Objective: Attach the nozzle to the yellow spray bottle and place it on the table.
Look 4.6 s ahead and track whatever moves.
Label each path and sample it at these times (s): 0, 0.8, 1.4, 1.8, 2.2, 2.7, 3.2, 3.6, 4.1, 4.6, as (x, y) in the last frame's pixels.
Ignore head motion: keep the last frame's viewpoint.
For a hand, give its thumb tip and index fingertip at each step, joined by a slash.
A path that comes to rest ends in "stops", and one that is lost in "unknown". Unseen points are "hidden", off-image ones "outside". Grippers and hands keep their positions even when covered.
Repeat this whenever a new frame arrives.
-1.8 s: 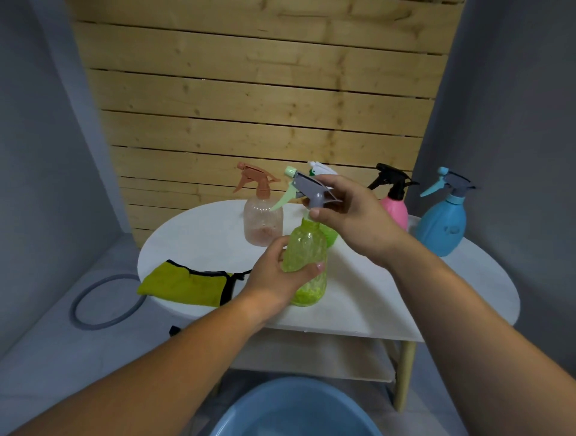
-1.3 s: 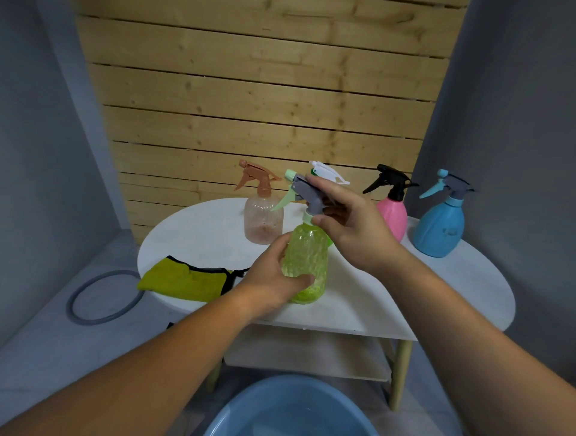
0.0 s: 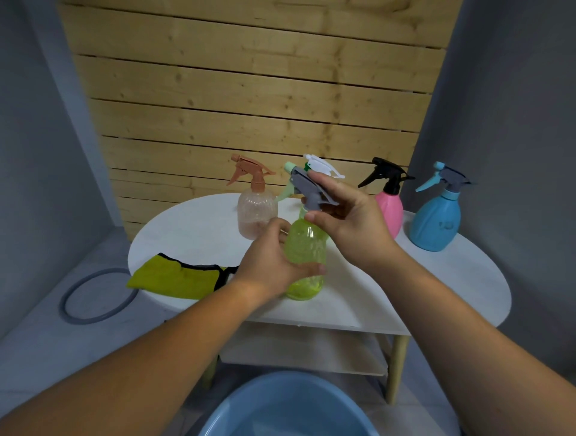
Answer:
yellow translucent spray bottle: (304, 258) (304, 258) (305, 258) (305, 257) (305, 257) (306, 257) (305, 257) (308, 254) (241, 213) (198, 201)
gray and light green spray nozzle: (304, 185) (302, 187) (302, 187) (301, 189) (301, 188) (303, 188) (303, 189) (308, 190) (233, 134) (184, 140)
left hand: (326, 268)/(297, 231) (318, 272)/(307, 232) (317, 270)/(309, 233) (313, 266)/(310, 230) (313, 265)/(310, 229) (314, 265)/(310, 229) (317, 262)/(309, 226) (317, 267)/(307, 236) (246, 215)/(243, 189) (200, 203)/(200, 182)
right hand: (307, 216)/(309, 170) (308, 217)/(309, 174) (307, 216)/(311, 173) (308, 218)/(309, 173) (308, 218)/(309, 172) (311, 219)/(311, 175) (305, 218)/(314, 170) (317, 217)/(316, 220) (268, 191)/(248, 195) (207, 189)/(208, 189)

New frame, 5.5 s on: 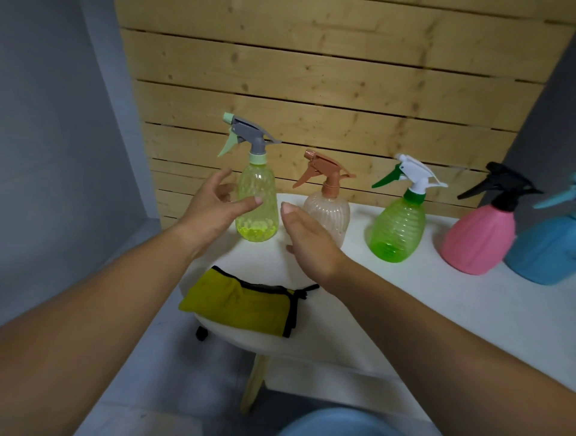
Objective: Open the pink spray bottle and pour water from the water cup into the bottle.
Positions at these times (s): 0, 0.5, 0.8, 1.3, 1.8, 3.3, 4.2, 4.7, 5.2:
clear pink ribbed bottle: (328, 216) (322, 219) (328, 225) (377, 267) (485, 418) outside outside outside outside
salmon pink spray nozzle with tube: (327, 169) (326, 170) (330, 169) (418, 172) (543, 284) (501, 307) (470, 286) (494, 288) (447, 321)
left hand: (261, 198)/(236, 172) (338, 242)/(320, 219) (331, 232)/(320, 206) (403, 281)/(366, 213) outside/(452, 344) outside/(497, 405) outside/(462, 415) outside outside/(364, 402)
right hand: (283, 204)/(267, 202) (334, 184)/(334, 187) (342, 185)/(331, 195) (431, 210)/(414, 217) (541, 327)/(505, 325) (532, 361)/(495, 350) (497, 331)/(464, 322) (484, 309)/(472, 306) (450, 324)/(444, 334)

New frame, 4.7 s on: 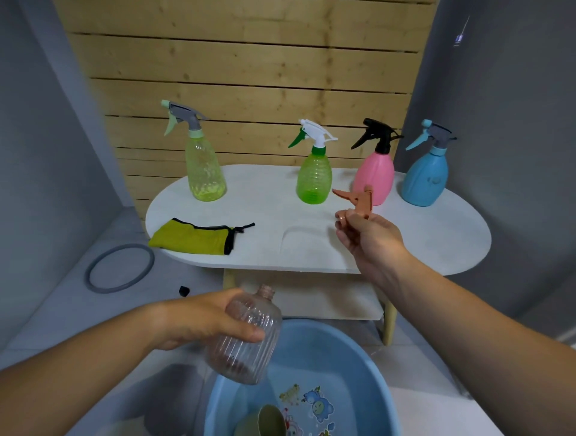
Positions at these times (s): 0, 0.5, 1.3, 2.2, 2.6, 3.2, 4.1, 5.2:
clear pink ribbed bottle: (245, 336) (262, 302) (254, 355) (246, 408) (247, 400) (265, 409) (263, 422) (262, 407)
salmon pink spray nozzle with tube: (359, 202) (338, 232) stops
cream cup with gold ring handle: (263, 423) (263, 423) (263, 423) (272, 424) (276, 413) (304, 379) (302, 385) (294, 378)
left hand: (262, 343)/(263, 309) (278, 303)/(272, 278) (269, 369)/(260, 321) (263, 418)/(242, 375) (263, 407)/(244, 367) (281, 418)/(261, 379) (278, 430)/(259, 393) (275, 422)/(261, 375)
right hand: (346, 214)/(343, 215) (336, 231)/(330, 237) (296, 314)/(304, 328) outside (285, 422)/(285, 435) (316, 388)/(325, 405) (319, 413)/(322, 410) (331, 383)/(328, 399)

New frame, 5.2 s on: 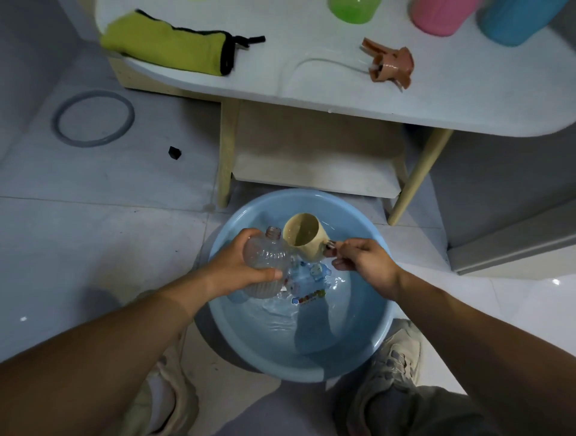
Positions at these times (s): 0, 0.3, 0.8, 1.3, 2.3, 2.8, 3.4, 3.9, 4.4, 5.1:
clear pink ribbed bottle: (266, 263) (278, 246) (300, 240) (302, 237) (299, 241) (298, 241) (298, 243) (292, 244) (272, 253) (271, 254)
cream cup with gold ring handle: (307, 236) (337, 213) (367, 193) (373, 188) (372, 180) (368, 176) (359, 169) (348, 186) (325, 252) (320, 249)
left hand: (280, 276)/(265, 236) (293, 266)/(277, 214) (315, 267)/(299, 204) (313, 262)/(299, 201) (315, 268)/(296, 203) (310, 264)/(295, 210) (307, 266)/(292, 213) (306, 266)/(288, 214) (285, 271)/(271, 226) (283, 272)/(269, 229)
right hand: (339, 248)/(334, 261) (378, 227)/(368, 239) (412, 205)/(407, 226) (410, 202)/(411, 224) (406, 207)/(406, 219) (401, 213)/(407, 219) (392, 216)/(400, 215) (375, 214)/(378, 222) (331, 261)/(337, 271) (330, 265)/(331, 268)

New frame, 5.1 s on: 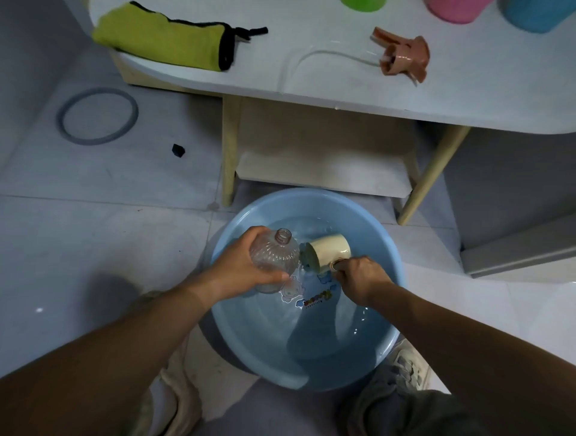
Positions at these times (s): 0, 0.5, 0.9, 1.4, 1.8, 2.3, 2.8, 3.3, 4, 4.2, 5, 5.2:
clear pink ribbed bottle: (275, 258) (270, 253) (280, 251) (294, 246) (292, 246) (292, 248) (292, 249) (291, 249) (290, 251) (285, 254) (279, 258) (277, 258)
cream cup with gold ring handle: (326, 253) (319, 247) (338, 211) (351, 189) (353, 189) (354, 184) (351, 180) (344, 182) (334, 185) (341, 227) (329, 252) (329, 253)
left hand: (287, 277)/(273, 232) (284, 274)/(268, 226) (298, 276)/(278, 222) (310, 272)/(291, 215) (308, 268)/(290, 213) (310, 271)/(290, 215) (307, 271)/(289, 217) (305, 271)/(288, 221) (307, 273)/(288, 222) (302, 276)/(284, 225) (294, 277)/(278, 234) (293, 276)/(276, 234)
right hand: (336, 269)/(337, 271) (345, 252)/(340, 263) (378, 223)/(369, 238) (404, 204)/(399, 225) (398, 204)/(415, 235) (403, 203)/(413, 232) (396, 211)/(398, 221) (390, 220)/(403, 228) (376, 224)/(386, 227) (361, 235)/(368, 246) (336, 268)/(341, 270) (337, 269)/(343, 272)

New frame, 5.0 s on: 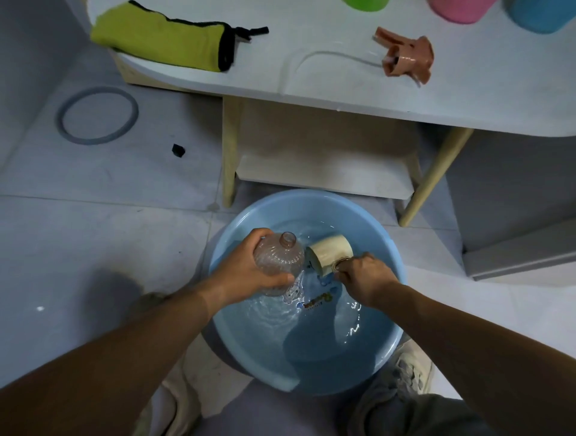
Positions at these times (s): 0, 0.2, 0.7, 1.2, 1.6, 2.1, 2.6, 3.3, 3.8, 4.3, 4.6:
clear pink ribbed bottle: (279, 261) (278, 260) (273, 256) (285, 248) (293, 242) (295, 243) (295, 245) stops
cream cup with gold ring handle: (329, 254) (330, 256) (316, 254) (336, 212) (362, 181) (353, 187) (353, 189) (355, 185) (349, 183) (339, 181) (336, 181)
left hand: (294, 280)/(278, 236) (293, 279)/(276, 236) (289, 276)/(272, 231) (301, 268)/(280, 221) (311, 266)/(290, 211) (313, 266)/(292, 211) (313, 267)/(292, 214) stops
right hand: (337, 270)/(342, 273) (337, 272)/(343, 275) (335, 256)/(334, 270) (375, 228)/(369, 238) (421, 194)/(404, 213) (405, 199)/(405, 225) (403, 204)/(407, 232) (403, 210)/(409, 240) (397, 221)/(397, 227) (386, 227)/(396, 229) (382, 227)/(393, 229)

